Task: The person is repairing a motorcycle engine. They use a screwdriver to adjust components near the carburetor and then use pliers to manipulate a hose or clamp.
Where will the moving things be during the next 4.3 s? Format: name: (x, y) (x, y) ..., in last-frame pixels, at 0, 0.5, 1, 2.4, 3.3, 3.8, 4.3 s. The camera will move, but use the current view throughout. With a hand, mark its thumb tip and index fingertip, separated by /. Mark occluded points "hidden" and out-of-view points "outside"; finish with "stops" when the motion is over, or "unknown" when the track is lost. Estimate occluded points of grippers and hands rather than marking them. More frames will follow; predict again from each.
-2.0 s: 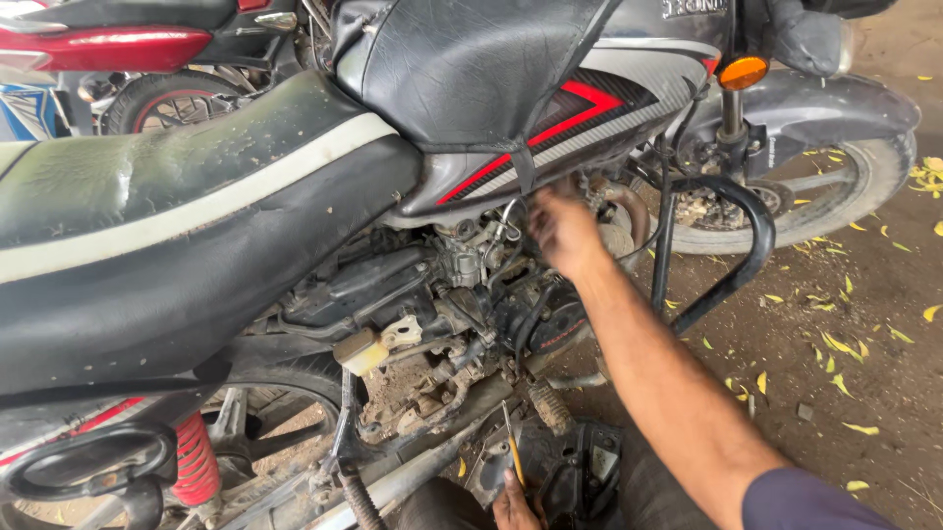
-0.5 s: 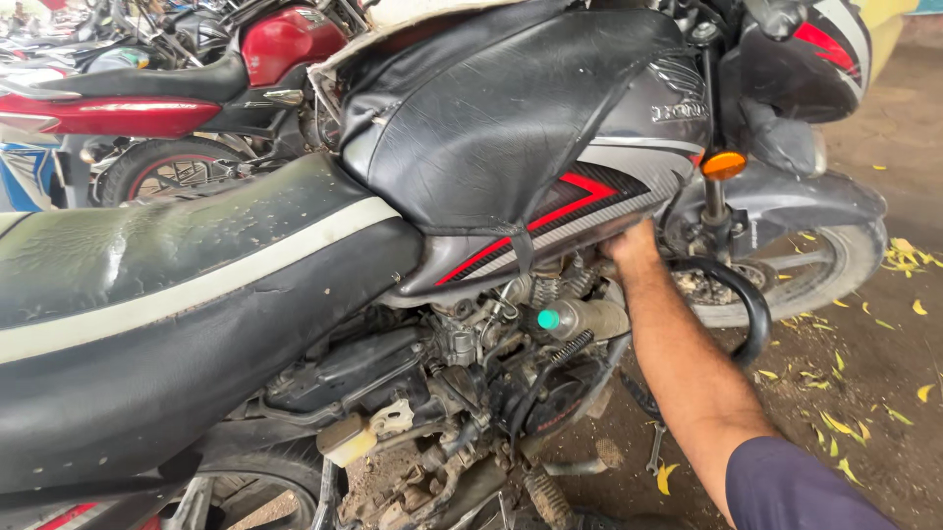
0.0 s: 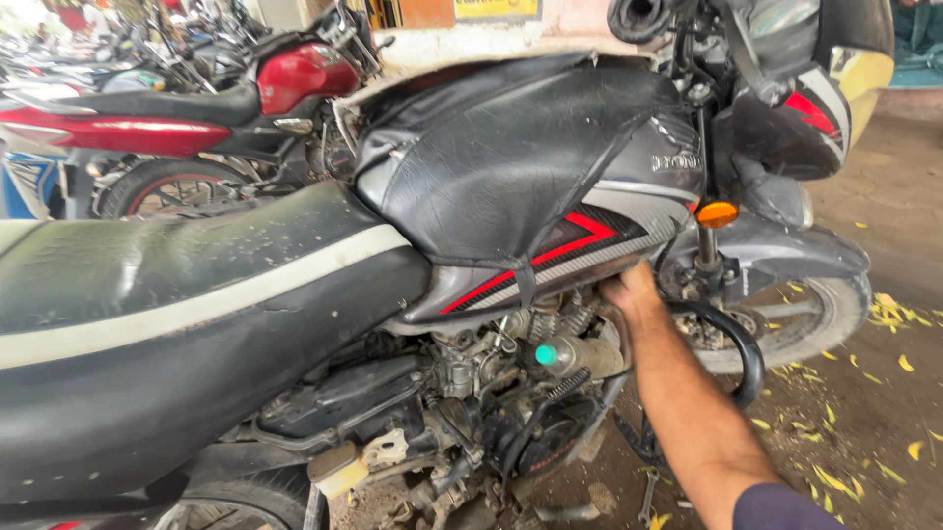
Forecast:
screwdriver with yellow and green handle: hidden hidden outside (603, 442) (582, 458) (501, 324) (504, 324)
right hand: (610, 235)/(595, 228) (562, 333)/(562, 319) (493, 244)/(505, 224) (590, 454)/(573, 459) (567, 457)/(560, 453) (486, 327)/(502, 325) (488, 322)/(496, 330)

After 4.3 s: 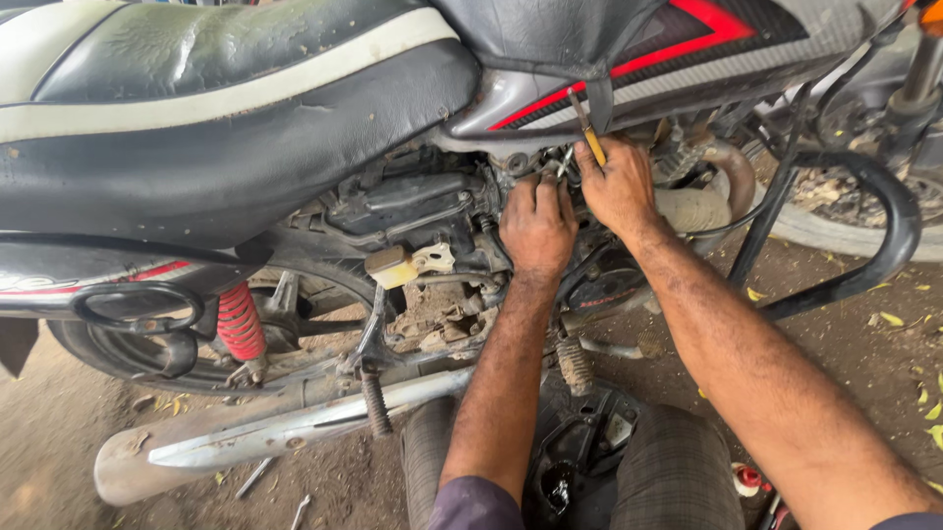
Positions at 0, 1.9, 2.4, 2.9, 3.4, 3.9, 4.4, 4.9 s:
screwdriver with yellow and green handle: (595, 149) outside outside outside hidden hidden hidden hidden
red-handled long-nose pliers: (782, 518) (782, 518) (782, 518) (786, 476) (839, 488) (860, 409) (577, 310) (519, 243)
right hand: (576, 143)/(586, 157) outside outside (762, 490)/(765, 486) (775, 384)/(776, 376) (835, 396)/(817, 382) (649, 311)/(653, 311) (618, 240)/(631, 231)

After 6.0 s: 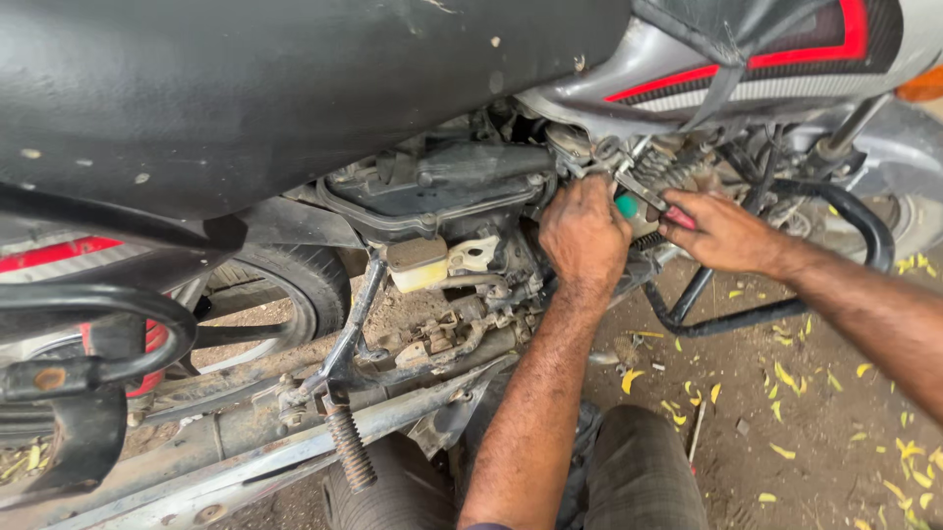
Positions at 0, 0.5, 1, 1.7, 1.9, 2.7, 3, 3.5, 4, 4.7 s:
red-handled long-nose pliers: (663, 208) (698, 280) (725, 310) (738, 324) (736, 331) (717, 320) (724, 301) (719, 296) (713, 224) (629, 179)
left hand: (604, 199)/(602, 181) (613, 184)/(602, 182) (631, 211)/(627, 206) (626, 194)/(628, 164) (610, 180)/(600, 169) (605, 177)/(598, 177) (620, 197)/(616, 185) (611, 178)/(598, 174) (603, 169)/(597, 168) (605, 179)/(600, 184)
right hand: (660, 233)/(660, 205) (694, 302)/(696, 301) (725, 332)/(713, 318) (742, 350)/(722, 342) (743, 354)/(727, 338) (724, 339)/(705, 324) (719, 320)/(700, 320) (719, 317)/(694, 313) (682, 228)/(685, 231) (659, 130)/(655, 127)

